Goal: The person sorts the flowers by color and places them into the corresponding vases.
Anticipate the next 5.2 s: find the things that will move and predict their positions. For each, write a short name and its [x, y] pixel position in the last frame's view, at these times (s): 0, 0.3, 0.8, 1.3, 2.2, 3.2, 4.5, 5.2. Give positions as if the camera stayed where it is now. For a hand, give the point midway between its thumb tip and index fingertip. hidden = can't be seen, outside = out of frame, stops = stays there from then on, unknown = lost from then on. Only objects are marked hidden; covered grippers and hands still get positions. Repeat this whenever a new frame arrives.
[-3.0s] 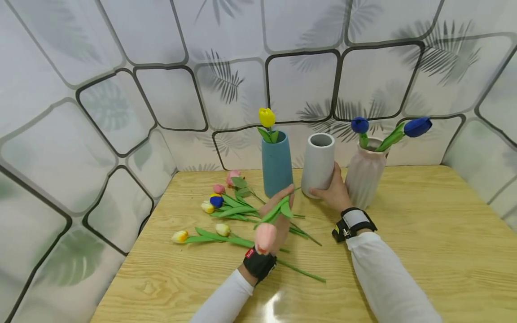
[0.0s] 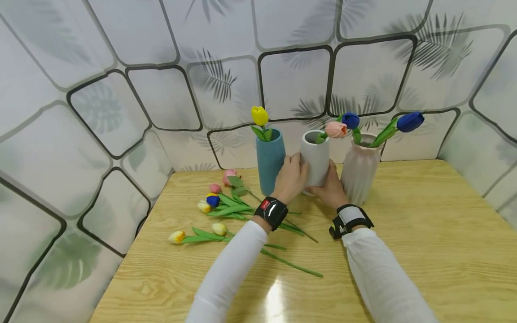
deep pink tulip: [238, 200] [238, 200] [238, 200] [238, 200] [238, 200] [249, 197] [253, 197] [260, 189]
orange-yellow tulip: [229, 200] [229, 200] [229, 200] [229, 200] [229, 200] [241, 200] stops
left hand: [303, 157] [303, 163] [287, 196] [277, 219] [279, 220] [278, 199] [286, 199] [293, 201]
right hand: [316, 171] [316, 173] [321, 194] [318, 202] stops

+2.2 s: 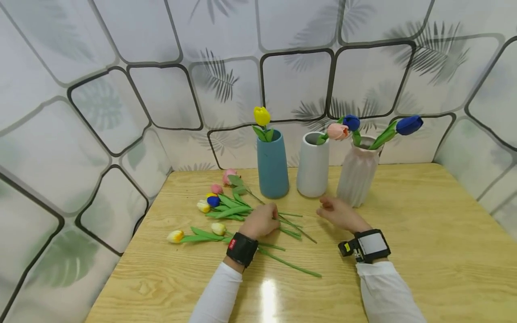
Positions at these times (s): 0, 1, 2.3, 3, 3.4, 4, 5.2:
deep pink tulip: [241, 201] [249, 197] [254, 197] [260, 188] [267, 179] [271, 173] [258, 161]
orange-yellow tulip: [230, 201] [241, 199] [242, 199] [241, 201] [242, 199] [241, 197] [251, 206]
left hand: [279, 221] [277, 200] [286, 200] [293, 201] [298, 199] [304, 185] [308, 181]
right hand: [318, 205] [319, 204] [319, 205] [319, 205] [319, 205] [332, 193] [333, 194]

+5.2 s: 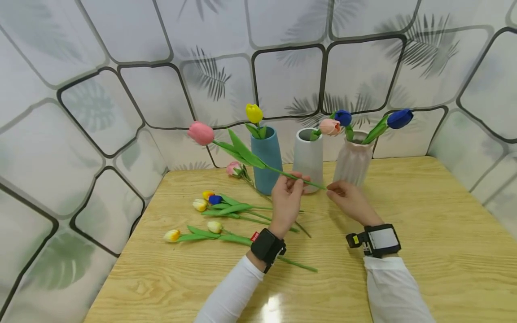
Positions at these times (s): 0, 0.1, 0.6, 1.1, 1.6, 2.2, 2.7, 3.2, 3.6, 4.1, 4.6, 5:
deep pink tulip: [250, 159] [253, 159] [267, 176] [279, 172] [300, 156] [312, 145] [317, 123] [300, 111] [311, 128] stops
left hand: [302, 177] [302, 177] [303, 169] [303, 140] [309, 140] [310, 141] [307, 138] [299, 136] [300, 145] [294, 149] [275, 186] [270, 198]
right hand: [327, 189] [328, 189] [327, 190] [324, 191] [318, 175] [315, 158] [312, 159] [311, 161] [311, 161] [311, 163] [315, 181] [315, 183]

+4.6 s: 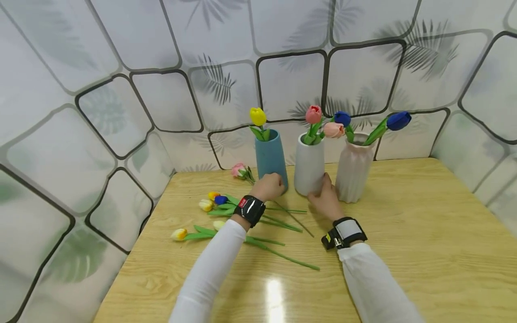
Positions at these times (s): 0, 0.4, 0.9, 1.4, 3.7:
pink rose: [253, 180] [253, 180] [252, 187] [254, 191] [277, 245]
left hand: [279, 187] [274, 198] [271, 199] [265, 192] [292, 197]
right hand: [318, 182] [318, 184] [322, 183] [323, 182] [316, 166]

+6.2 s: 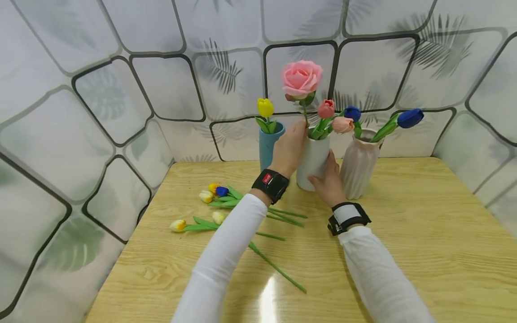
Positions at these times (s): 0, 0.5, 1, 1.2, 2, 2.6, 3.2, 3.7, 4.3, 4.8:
blue tulip: [238, 197] [238, 197] [238, 197] [238, 197] [238, 197] [247, 204] [255, 188] [258, 195] [259, 194] [265, 193]
orange-yellow tulip: [234, 194] [234, 194] [234, 194] [234, 194] [234, 194] [239, 199] [243, 196] stops
left hand: [307, 130] [306, 137] [311, 146] [309, 157] [271, 207] [272, 213] [273, 190] [271, 193] [267, 193] [272, 194]
right hand: [320, 163] [320, 163] [321, 163] [320, 163] [316, 186] [318, 189] [320, 190] stops

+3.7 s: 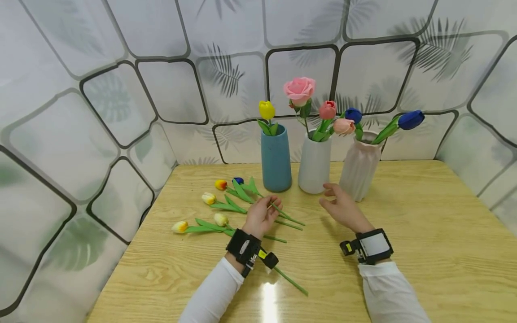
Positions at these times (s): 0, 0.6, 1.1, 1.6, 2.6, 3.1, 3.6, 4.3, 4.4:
blue tulip: [260, 196] [261, 195] [267, 194] [271, 192] [271, 193] [274, 185] [282, 174] [314, 161] [321, 162]
left hand: [272, 195] [269, 194] [274, 195] [279, 195] [284, 198] [289, 192] [301, 187] [333, 165] [338, 164]
right hand: [322, 192] [324, 191] [324, 191] [323, 192] [350, 187] [365, 175] [359, 176] stops

